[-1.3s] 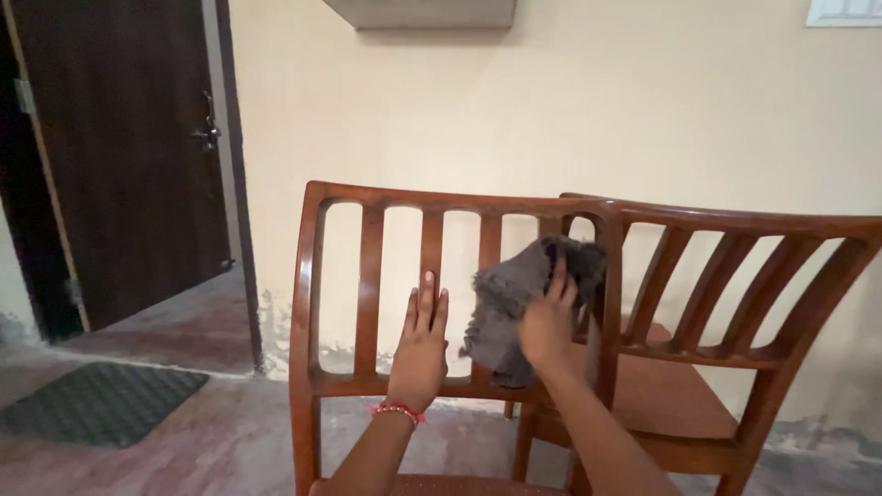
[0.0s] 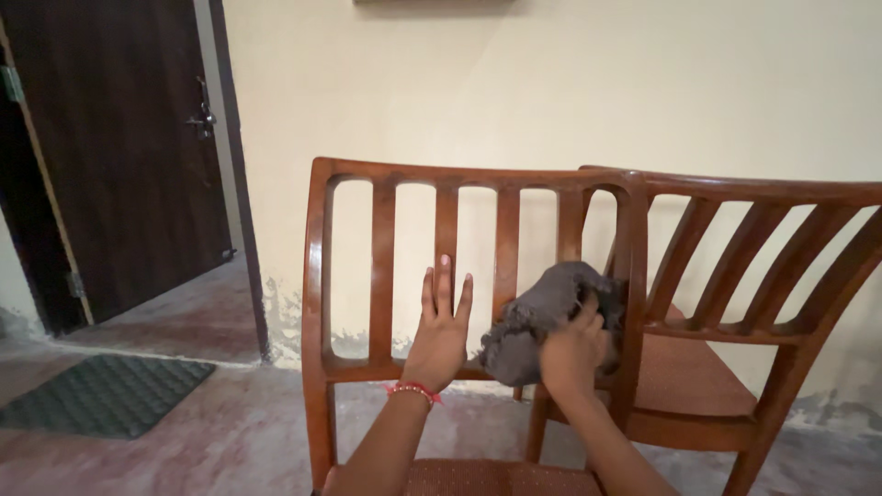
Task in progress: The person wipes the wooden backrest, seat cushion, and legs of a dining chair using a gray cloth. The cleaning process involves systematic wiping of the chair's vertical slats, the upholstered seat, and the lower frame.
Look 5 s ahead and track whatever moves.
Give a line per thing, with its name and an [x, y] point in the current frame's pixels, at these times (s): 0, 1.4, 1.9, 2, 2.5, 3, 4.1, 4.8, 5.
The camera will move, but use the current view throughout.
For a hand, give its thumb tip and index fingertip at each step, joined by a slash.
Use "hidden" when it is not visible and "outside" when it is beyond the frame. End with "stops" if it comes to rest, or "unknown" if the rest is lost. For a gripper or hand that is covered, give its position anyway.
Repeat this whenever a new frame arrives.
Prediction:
gray cloth: [549, 320] [562, 247] [513, 212] [536, 216] [519, 221] [551, 227] [495, 227] [562, 225] [620, 231]
left hand: [440, 332]/[468, 274] [464, 329]/[446, 255] [459, 304]/[434, 249] [438, 294]/[412, 243] [390, 302]/[398, 247] stops
right hand: [552, 323]/[598, 292] [563, 242]/[574, 207] [477, 209]/[475, 175] [511, 207]/[503, 166] [504, 199]/[492, 166] [543, 201]/[543, 156] [480, 206]/[457, 177] [580, 185]/[572, 155] [644, 178]/[637, 145]

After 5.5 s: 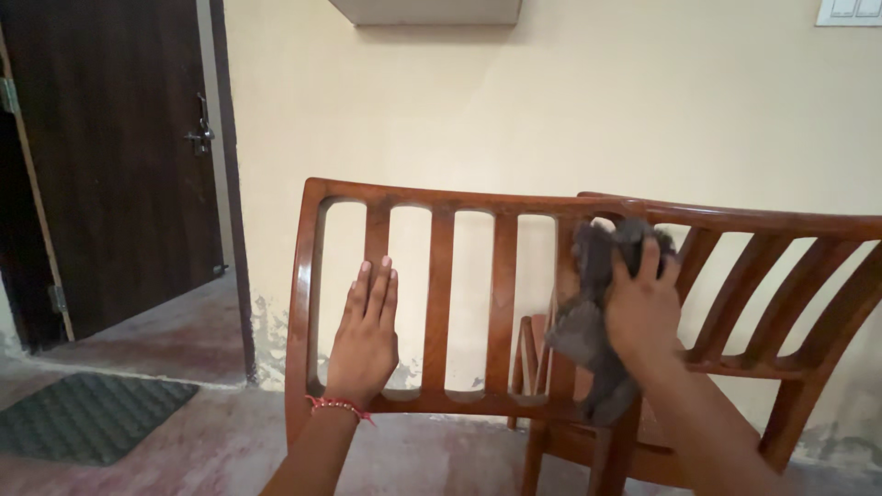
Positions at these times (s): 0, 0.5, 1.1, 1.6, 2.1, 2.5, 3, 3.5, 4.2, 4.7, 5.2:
gray cloth: [606, 314] [624, 317] [611, 370] [622, 437] [625, 408] [608, 459] [596, 456] [584, 458] [572, 447] [534, 445] [528, 450]
right hand: [616, 286]/[613, 249] [617, 270]/[617, 238] [608, 348]/[610, 319] [610, 411]/[605, 382] [602, 396]/[607, 381] [584, 408]/[591, 405] [596, 396]/[592, 397] [596, 398]/[591, 394] [567, 426]/[581, 399] [531, 447]/[521, 406] [526, 417]/[523, 395]

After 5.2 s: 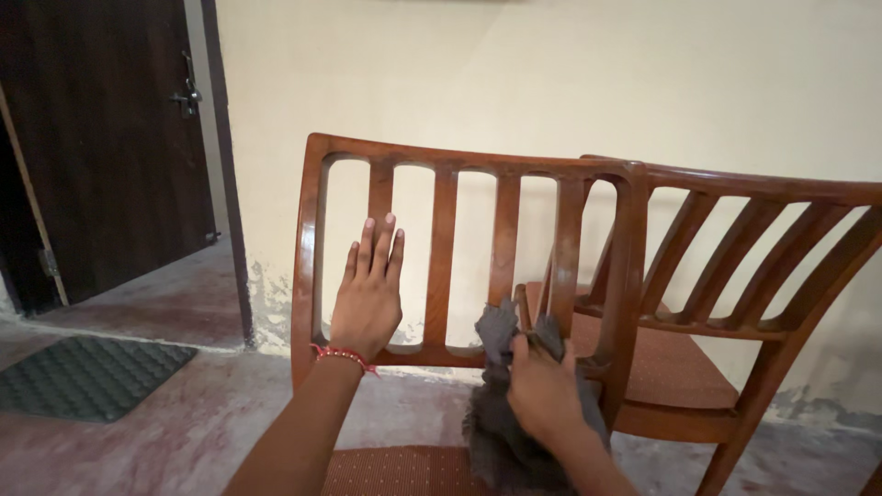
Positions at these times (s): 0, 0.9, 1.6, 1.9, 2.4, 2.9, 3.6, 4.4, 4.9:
gray cloth: [524, 400] [520, 405] [503, 387] [446, 366] [439, 396] [462, 396] [464, 396] [447, 396] [406, 375]
left hand: [382, 283]/[396, 231] [382, 284]/[396, 234] [390, 299]/[394, 250] [377, 335]/[379, 284] [374, 339]/[379, 289] [380, 338]/[381, 289] [380, 339]/[381, 289] [381, 346]/[380, 292] [348, 362]/[341, 316]
right hand: [522, 370]/[520, 350] [520, 365]/[520, 345] [506, 342]/[504, 315] [473, 313]/[463, 292] [458, 387]/[457, 349] [465, 351]/[467, 341] [464, 350]/[465, 340] [454, 388]/[454, 352] [405, 340]/[405, 302]

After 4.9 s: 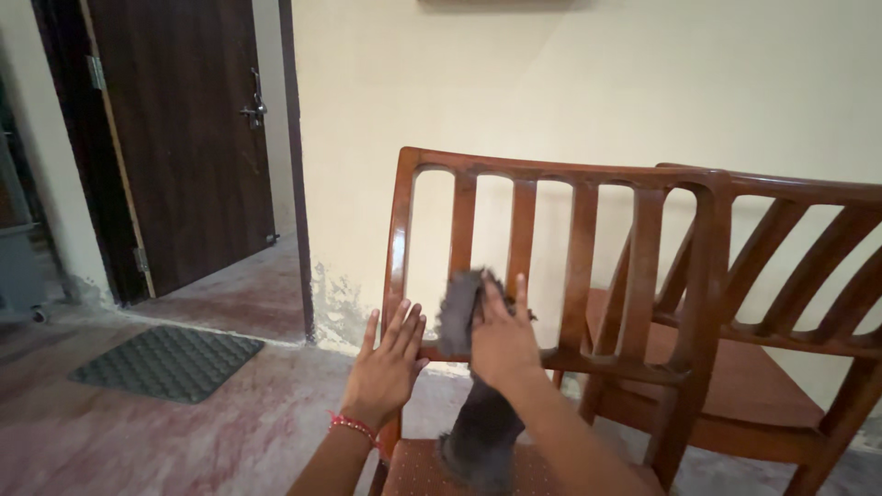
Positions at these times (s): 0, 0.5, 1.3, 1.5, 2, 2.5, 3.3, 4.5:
gray cloth: [482, 375] [486, 393] [480, 386] [481, 390] [482, 394] [492, 399] [399, 430] [406, 356]
left hand: [427, 359]/[421, 315] [432, 360]/[414, 336] [427, 364]/[413, 333] [427, 363]/[414, 332] [427, 367]/[415, 335] [445, 403]/[435, 352] [382, 334]/[399, 339] [435, 359]/[425, 324]
right hand: [483, 341]/[480, 305] [489, 377]/[483, 356] [480, 363]/[480, 336] [482, 373]/[485, 351] [486, 363]/[487, 357] [492, 378]/[496, 356] [493, 401]/[500, 373] [501, 355]/[516, 301]

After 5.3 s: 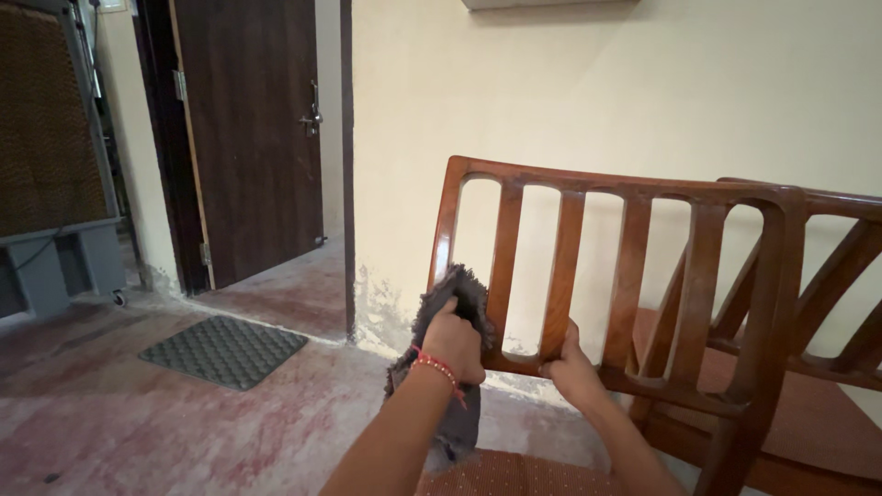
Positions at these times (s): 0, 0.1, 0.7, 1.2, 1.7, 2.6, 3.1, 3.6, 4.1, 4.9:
gray cloth: [446, 355] [444, 359] [443, 324] [455, 252] [459, 299] [478, 274] [495, 271] [475, 259] [489, 279] [487, 349]
left hand: [467, 366]/[455, 362] [462, 372]/[455, 367] [465, 321]/[448, 315] [471, 240]/[464, 209] [482, 254]/[472, 251] [489, 228]/[482, 225] [489, 196]/[493, 190] [500, 248]/[498, 232] [500, 234]/[495, 224] [483, 311]/[476, 318]
right hand: [544, 366]/[564, 314] [543, 368]/[565, 315] [536, 368]/[558, 318] [537, 287]/[577, 246] [537, 284]/[570, 243] [538, 279]/[568, 244] [543, 277]/[563, 241] [538, 276]/[562, 243] [547, 277]/[566, 238] [539, 276]/[569, 237]

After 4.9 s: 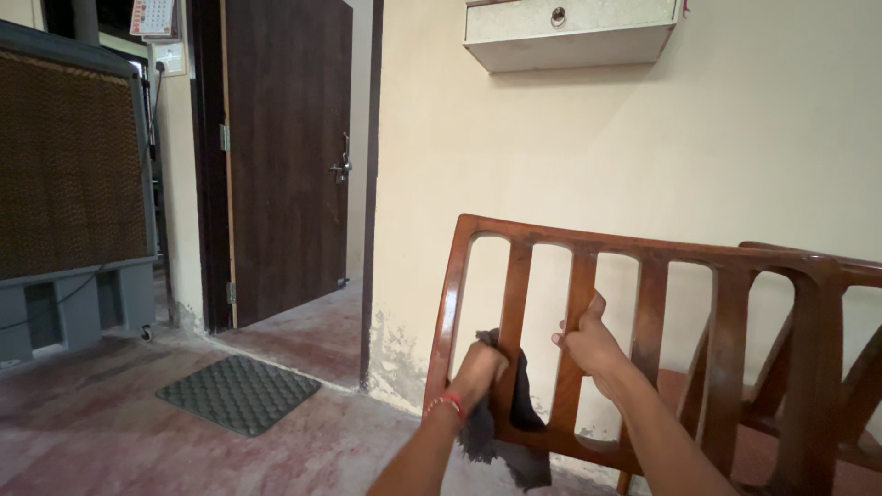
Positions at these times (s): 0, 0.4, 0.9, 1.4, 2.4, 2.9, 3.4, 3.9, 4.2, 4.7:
gray cloth: [502, 411] [506, 345] [500, 376] [490, 416] [453, 405] [403, 338] [448, 323] [458, 293] [444, 333] [443, 340]
left hand: [499, 368]/[491, 375] [509, 267]/[518, 274] [490, 283]/[506, 299] [509, 335]/[499, 350] [463, 365]/[455, 367] [378, 249]/[400, 267] [464, 265]/[461, 250] [471, 285]/[465, 247] [461, 330]/[457, 309] [461, 341]/[452, 303]
right hand: [558, 336]/[591, 295] [560, 339]/[586, 296] [560, 340]/[599, 294] [558, 338]/[590, 292] [571, 383]/[584, 335] [558, 373]/[578, 333] [562, 332]/[589, 303] [564, 347]/[600, 296] [567, 353]/[598, 299] [567, 354]/[594, 302]

